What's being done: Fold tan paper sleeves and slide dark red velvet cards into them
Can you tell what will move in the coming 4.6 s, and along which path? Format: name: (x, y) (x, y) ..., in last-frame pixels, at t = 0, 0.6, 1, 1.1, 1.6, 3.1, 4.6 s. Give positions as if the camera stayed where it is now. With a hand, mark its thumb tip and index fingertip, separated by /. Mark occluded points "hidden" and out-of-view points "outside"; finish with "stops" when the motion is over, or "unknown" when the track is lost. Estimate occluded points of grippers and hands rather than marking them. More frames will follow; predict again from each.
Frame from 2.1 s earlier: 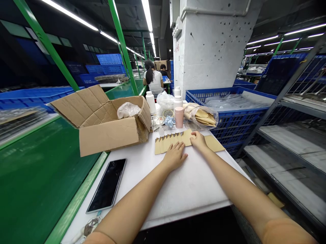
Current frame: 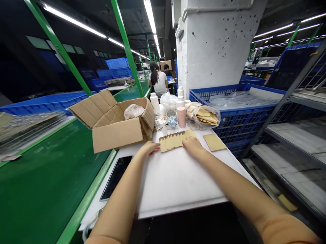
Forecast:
fanned row of tan paper-covered cards: (173, 142) (175, 140) (176, 139) (176, 138) (172, 141) (163, 146) (163, 146)
tan paper-covered card: (188, 135) (189, 135) (189, 135) (189, 134) (186, 141) (186, 141) hidden
tan paper-covered card: (214, 142) (214, 142) (214, 142) (214, 142) (214, 142) (209, 139) (184, 135)
left hand: (161, 145)/(158, 146) (166, 141)/(166, 143) (171, 143)/(170, 141) (172, 142)/(172, 140) (167, 145)/(165, 143) (182, 147)/(186, 147) (183, 148)/(179, 132)
right hand: (185, 144)/(184, 145) (185, 144)/(184, 144) (177, 148)/(182, 143) (177, 147)/(182, 143) unknown

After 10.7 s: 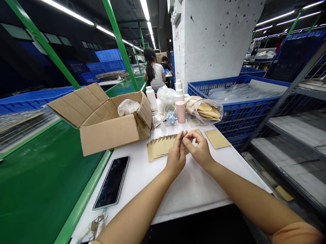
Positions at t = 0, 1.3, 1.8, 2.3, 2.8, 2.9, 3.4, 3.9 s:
tan paper-covered card: (186, 142) (186, 149) (183, 144) (187, 141) (185, 140) (185, 141) (187, 141) hidden
tan paper-covered card: (217, 139) (217, 139) (217, 139) (217, 139) (217, 139) (217, 139) (213, 141) (180, 139)
left hand: (184, 144)/(183, 131) (184, 140)/(182, 140) (173, 136)/(173, 139) (177, 152)/(183, 147) (180, 156)/(186, 149) (180, 156)/(187, 148) (180, 156)/(187, 149) (182, 140)/(183, 132)
right hand: (186, 140)/(185, 141) (185, 139)/(185, 139) (186, 137)/(190, 131) (190, 136)/(190, 134) (189, 138)/(188, 135) (190, 138)/(189, 134) (207, 136)/(210, 136) (185, 141)/(186, 144)

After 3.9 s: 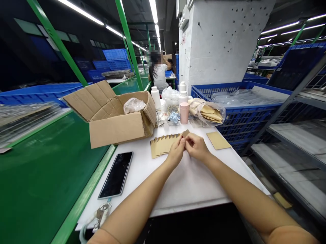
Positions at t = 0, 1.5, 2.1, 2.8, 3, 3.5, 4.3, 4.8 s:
tan paper-covered card: (186, 136) (191, 135) (191, 135) (191, 136) (191, 136) (191, 136) (191, 148) (191, 147)
left hand: (185, 139)/(186, 132) (190, 147)/(183, 129) (190, 146)/(183, 129) (190, 147)/(183, 129) (190, 147)/(183, 129) (191, 146)/(186, 130) (190, 143)/(188, 131) (189, 142)/(186, 130)

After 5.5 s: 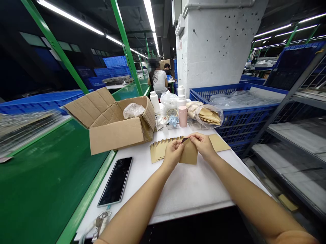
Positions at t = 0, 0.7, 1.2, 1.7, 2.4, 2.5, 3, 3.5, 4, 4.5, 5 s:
tan paper-covered card: (188, 152) (191, 143) (190, 143) (193, 142) (193, 142) (193, 142) (193, 142) hidden hidden hidden hidden
tan paper-covered card: (219, 143) (219, 143) (219, 143) (219, 143) (213, 139) (214, 139) (213, 139) (182, 142) (188, 136) stops
left hand: (185, 143)/(183, 145) (181, 157)/(187, 151) (185, 157)/(189, 151) (185, 159)/(191, 153) (186, 160)/(192, 153) (186, 160)/(192, 153) (187, 159)/(192, 152) (182, 142)/(180, 133) (188, 149)/(179, 131) stops
right hand: (189, 139)/(187, 138) (195, 140)/(195, 138) (193, 141)/(194, 137) (200, 137)/(203, 133) (209, 140)/(210, 139) (209, 140)/(210, 139) (211, 136)/(211, 137) (184, 146)/(183, 148) (186, 146)/(185, 148) stops

